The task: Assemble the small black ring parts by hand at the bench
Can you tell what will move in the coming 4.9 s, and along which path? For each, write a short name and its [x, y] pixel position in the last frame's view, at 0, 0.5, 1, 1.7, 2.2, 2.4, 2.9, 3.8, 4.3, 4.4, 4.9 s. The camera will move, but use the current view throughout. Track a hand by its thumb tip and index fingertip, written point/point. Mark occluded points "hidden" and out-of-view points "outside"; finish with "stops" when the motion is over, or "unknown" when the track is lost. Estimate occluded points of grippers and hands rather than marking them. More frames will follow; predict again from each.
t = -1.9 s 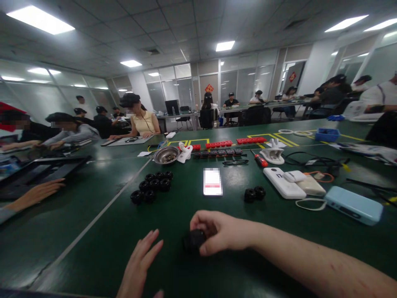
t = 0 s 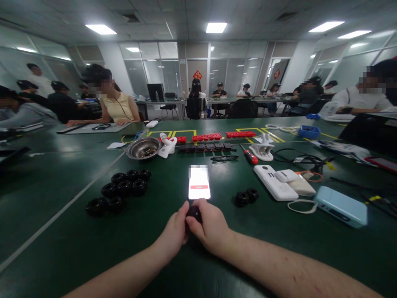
small black double-ring wheel assembly: [194, 214] [190, 219] [190, 221] [190, 214] [191, 209] stops
left hand: [188, 201]/[190, 227] [195, 225]/[183, 226] [194, 220]/[186, 233] [185, 206]/[191, 205] [189, 209]/[192, 203] [189, 210]/[192, 204] [189, 209]/[192, 204] [187, 206]/[191, 204] stops
right hand: [187, 219]/[190, 215] [189, 213]/[195, 228] [192, 218]/[192, 223] [195, 222]/[192, 207] [195, 219]/[194, 212] [196, 207]/[198, 211] [195, 213]/[196, 211] [194, 220]/[192, 201] [193, 221]/[191, 206] [192, 222]/[191, 204] [193, 219]/[192, 201]

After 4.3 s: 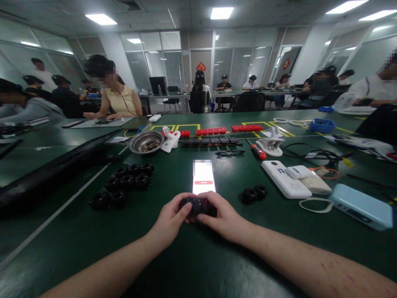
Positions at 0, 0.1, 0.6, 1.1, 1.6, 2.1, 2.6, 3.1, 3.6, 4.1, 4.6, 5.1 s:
left hand: [193, 202]/[196, 199] [192, 202]/[196, 199] [192, 200]/[196, 199] [195, 205]/[197, 200] [194, 204]/[196, 202] [195, 207]/[196, 201] [197, 209]/[198, 203] [195, 207]/[198, 202] [195, 207]/[199, 202] [193, 206]/[197, 203] [197, 211]/[198, 206] [196, 209]/[197, 202]
right hand: [199, 218]/[196, 202] [197, 219]/[196, 201] [199, 216]/[197, 197] [201, 217]/[197, 201] [199, 216]/[198, 208] [200, 213]/[201, 211] [199, 213]/[204, 215] [201, 215]/[201, 208] [200, 215]/[199, 208] unknown

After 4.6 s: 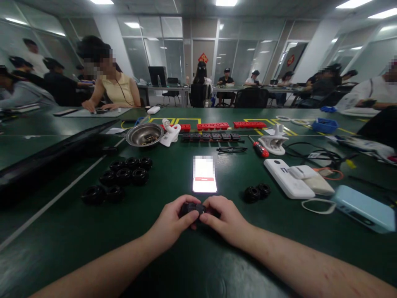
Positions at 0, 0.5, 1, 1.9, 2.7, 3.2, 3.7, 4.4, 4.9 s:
right hand: [199, 217]/[203, 217] [200, 212]/[205, 215] [200, 215]/[202, 213] [202, 209]/[204, 211] [202, 217]/[199, 204] [201, 215]/[202, 209] [201, 212]/[202, 211] [200, 220]/[199, 204] [201, 217]/[199, 204]

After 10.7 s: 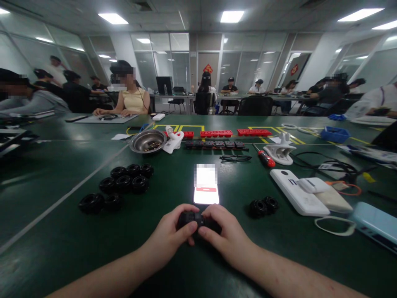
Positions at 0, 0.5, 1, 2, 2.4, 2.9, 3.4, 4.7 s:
right hand: [199, 228]/[203, 226] [201, 224]/[205, 229] [200, 225]/[206, 229] [201, 225]/[205, 229] [202, 225]/[202, 225] [201, 222]/[203, 225] [199, 227]/[202, 226] [200, 230]/[198, 219]

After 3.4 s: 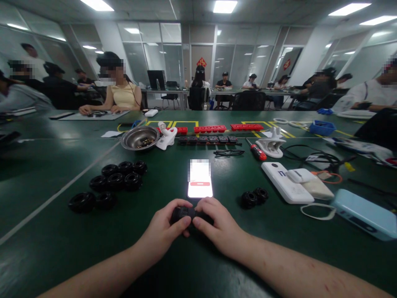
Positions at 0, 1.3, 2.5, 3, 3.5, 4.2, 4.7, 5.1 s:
right hand: [193, 219]/[196, 219] [193, 223]/[192, 212] [193, 226]/[194, 210] [192, 230]/[193, 211] [192, 228]/[194, 214] [194, 223]/[195, 212] [193, 227]/[194, 210] [194, 225]/[194, 214]

